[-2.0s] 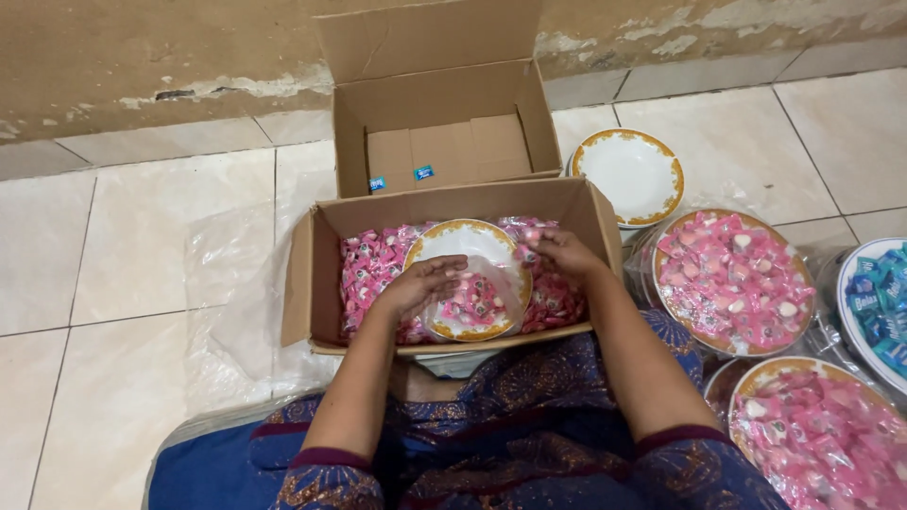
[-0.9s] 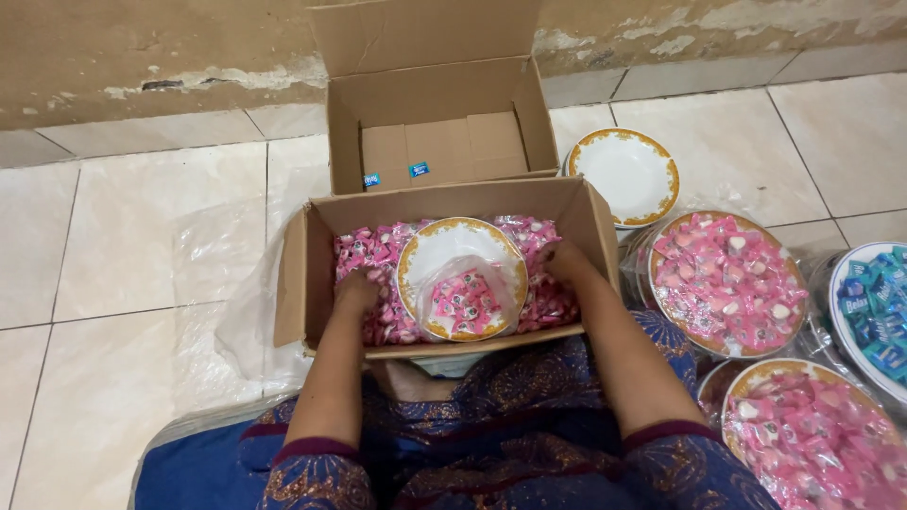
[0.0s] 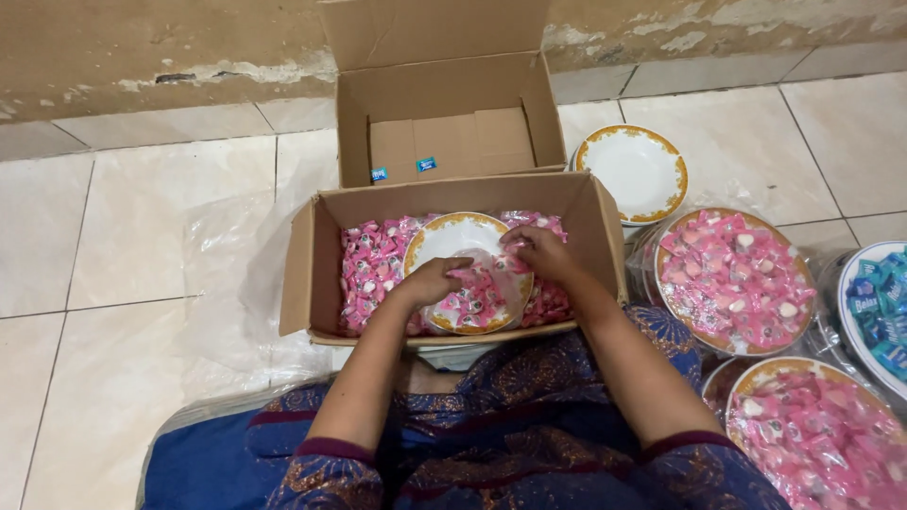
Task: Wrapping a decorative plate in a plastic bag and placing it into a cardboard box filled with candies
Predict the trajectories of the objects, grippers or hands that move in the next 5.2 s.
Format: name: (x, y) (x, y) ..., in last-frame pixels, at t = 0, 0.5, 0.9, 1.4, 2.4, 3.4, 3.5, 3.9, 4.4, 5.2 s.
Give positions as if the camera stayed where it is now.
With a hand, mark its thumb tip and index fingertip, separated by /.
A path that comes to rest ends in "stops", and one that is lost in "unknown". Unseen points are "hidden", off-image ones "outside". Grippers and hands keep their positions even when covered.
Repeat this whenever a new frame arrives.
handful of pink candies: hidden hidden hidden hidden hidden (372, 253) (385, 252) (454, 265) hidden hidden
handful of pink candies: hidden hidden hidden hidden hidden (543, 235) (539, 235) (512, 251) hidden hidden
left hand: (460, 289)/(474, 264) (442, 268)/(455, 250) (451, 278)/(460, 266) (448, 277)/(460, 264) (404, 252)/(413, 241) (381, 260)/(379, 240) (391, 260)/(392, 234) (460, 281)/(466, 248) (397, 301)/(397, 283) (375, 272)/(377, 265)
right hand: (513, 253)/(501, 241) (485, 319)/(466, 323) (462, 308)/(455, 298) (471, 313)/(460, 305) (525, 226)/(515, 223) (544, 229)/(542, 219) (541, 232)/(540, 222) (516, 247)/(510, 238) (518, 234)/(511, 225) (549, 238)/(558, 242)

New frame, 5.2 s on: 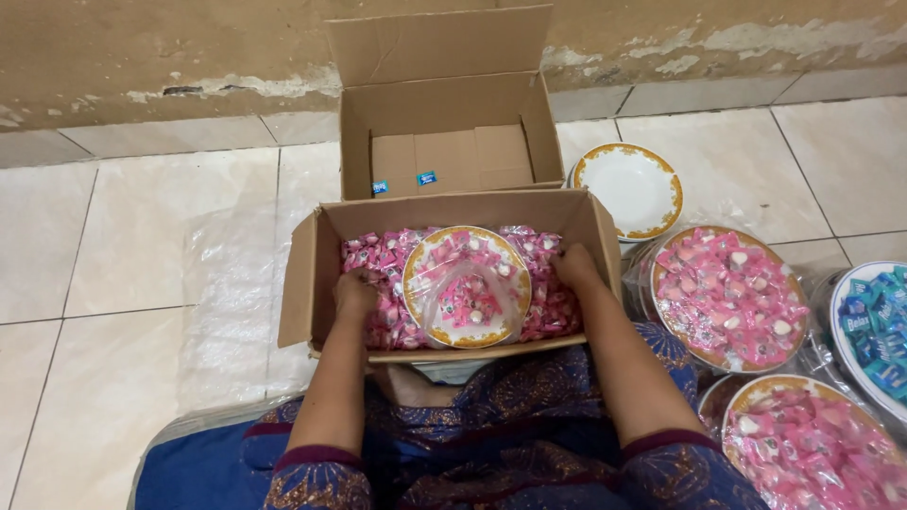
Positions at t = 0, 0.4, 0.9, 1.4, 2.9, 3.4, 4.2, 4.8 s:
handful of pink candies: hidden (358, 267) (393, 272) (452, 275) hidden hidden hidden hidden
handful of pink candies: hidden hidden hidden hidden (367, 287) (360, 276) (455, 288) hidden
handful of pink candies: hidden hidden hidden hidden (557, 265) (555, 251) (489, 290) hidden
left hand: (375, 287)/(377, 280) (378, 279)/(354, 249) (395, 262)/(393, 247) (459, 269)/(461, 252) (377, 294)/(373, 279) (376, 285)/(369, 273) (457, 305)/(468, 270) (457, 329)/(463, 326)
right hand: (548, 255)/(557, 259) (542, 290)/(538, 272) (543, 277)/(551, 277) (527, 243)/(534, 261) (548, 266)/(549, 258) (553, 254)/(555, 246) (492, 293)/(474, 286) (471, 321)/(468, 319)

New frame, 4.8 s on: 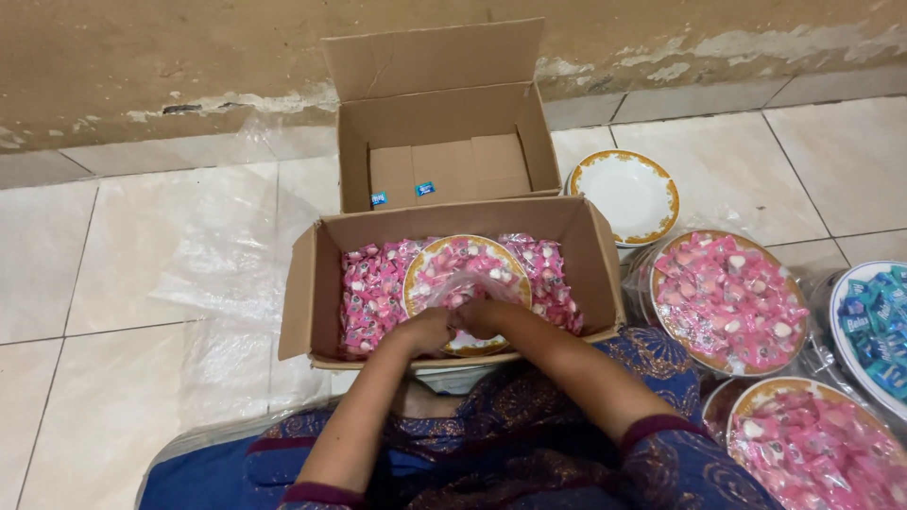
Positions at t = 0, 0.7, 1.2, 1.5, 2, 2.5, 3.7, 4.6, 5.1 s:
left hand: (453, 335)/(459, 332) (482, 342)/(466, 312) (475, 342)/(463, 316) (432, 288)/(436, 286) (384, 319)/(389, 313) (369, 296)/(373, 290) (450, 297)/(461, 287) (391, 303)/(385, 284) (385, 298)/(383, 275)
right hand: (467, 327)/(464, 325) (473, 330)/(455, 300) (473, 329)/(465, 311) (472, 305)/(465, 305) (532, 305)/(529, 281) (547, 263)/(546, 256) (486, 305)/(473, 291) (545, 280)/(545, 272) (543, 267)/(548, 259)

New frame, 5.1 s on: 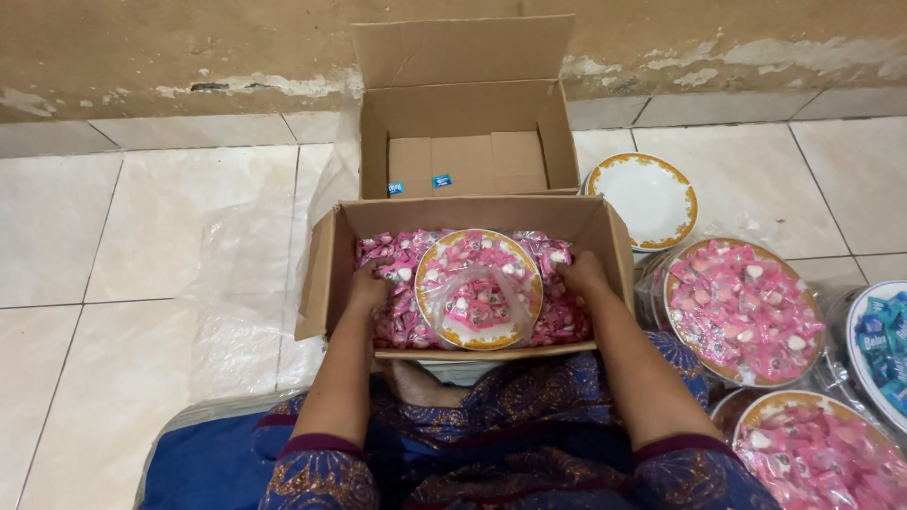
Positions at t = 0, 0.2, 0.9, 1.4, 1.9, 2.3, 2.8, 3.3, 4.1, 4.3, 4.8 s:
handful of pink candies: (388, 272) (430, 270) hidden hidden hidden hidden hidden hidden hidden hidden hidden
handful of pink candies: hidden hidden hidden hidden (378, 274) (390, 261) (467, 290) hidden hidden hidden hidden
handful of pink candies: hidden hidden hidden hidden (562, 266) (553, 260) (505, 280) hidden hidden hidden hidden
left hand: (395, 287)/(394, 265) (432, 283)/(434, 254) (432, 260)/(437, 256) (394, 313)/(401, 301) (385, 284)/(382, 267) (395, 264)/(396, 250) (464, 295)/(481, 282) (452, 300)/(453, 275) (448, 298)/(456, 280) (449, 298)/(455, 281) (417, 272)/(421, 262)
right hand: (554, 268)/(559, 260) (542, 261)/(549, 255) (509, 267)/(503, 259) (537, 321)/(532, 288) (559, 270)/(556, 266) (543, 267)/(551, 257) (499, 289)/(499, 271) (482, 342)/(461, 311) (473, 331)/(454, 322) (467, 323)/(449, 304) (522, 250)/(516, 246)

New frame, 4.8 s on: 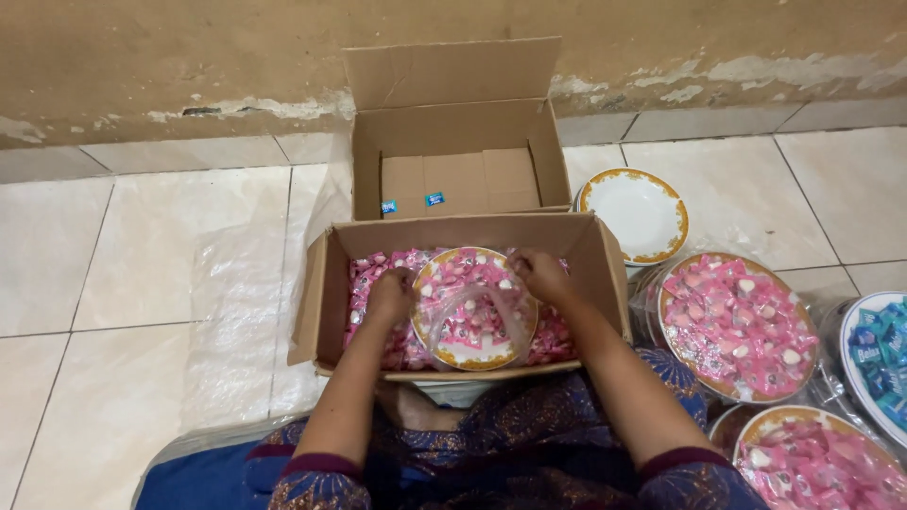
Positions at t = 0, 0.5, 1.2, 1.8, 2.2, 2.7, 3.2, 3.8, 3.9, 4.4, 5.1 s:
handful of pink candies: hidden hidden (364, 285) (442, 307) hidden hidden hidden hidden hidden hidden hidden
handful of pink candies: hidden hidden (555, 275) (539, 282) (486, 313) hidden hidden hidden hidden hidden hidden
handful of pink candies: hidden hidden hidden hidden hidden hidden hidden (390, 295) (398, 297) (459, 313) hidden
handful of pink candies: hidden hidden hidden hidden hidden hidden hidden (552, 279) (548, 279) (495, 307) hidden
left hand: (410, 291)/(414, 280) (392, 331)/(394, 320) (371, 293)/(362, 277) (451, 305)/(453, 295) (464, 312)/(471, 291) (406, 369)/(398, 334) (390, 321)/(390, 309) (395, 288)/(397, 287) (400, 290)/(400, 288) (462, 329)/(462, 302) (402, 363)/(405, 343)
right hand: (515, 267)/(509, 262) (526, 313)/(526, 298) (547, 280)/(547, 267) (534, 268)/(531, 259) (488, 319)/(476, 306) (533, 326)/(526, 294) (545, 305)/(542, 303) (543, 286)/(546, 279) (542, 284)/(544, 278) (495, 321)/(491, 312) (540, 337)/(534, 319)

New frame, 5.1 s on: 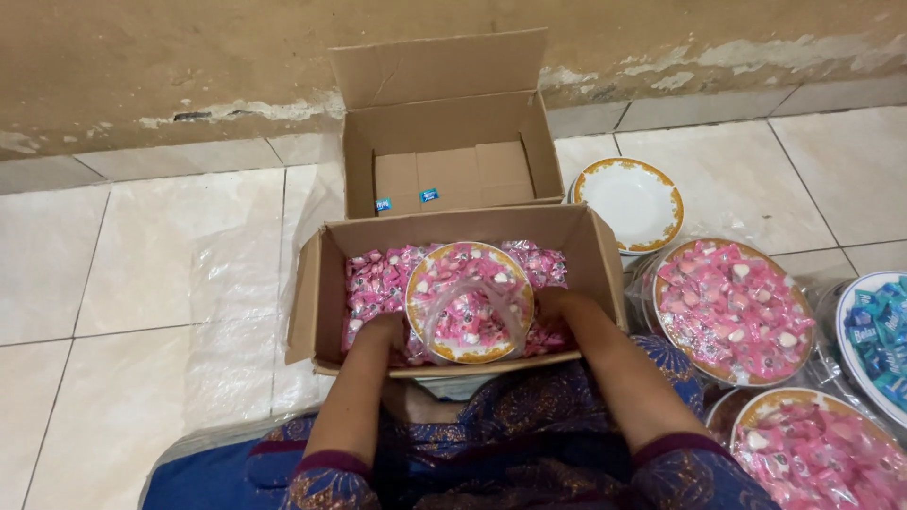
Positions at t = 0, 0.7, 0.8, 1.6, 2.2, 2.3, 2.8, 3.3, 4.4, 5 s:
left hand: (402, 361)/(405, 341) (389, 316)/(385, 312) (387, 311)/(384, 303) (452, 310)/(456, 298) (447, 320)/(451, 284) (442, 320)/(454, 299) (440, 316)/(450, 297) (443, 318)/(452, 299) (440, 313)/(453, 296) (422, 288)/(423, 270)
right hand: (540, 331)/(534, 314) (539, 294)/(538, 289) (538, 297)/(537, 283) (508, 283)/(510, 257) (481, 355)/(457, 333) (471, 355)/(451, 326) (475, 333)/(466, 328) (464, 337)/(452, 317) (482, 330)/(470, 310) (485, 312)/(469, 312)

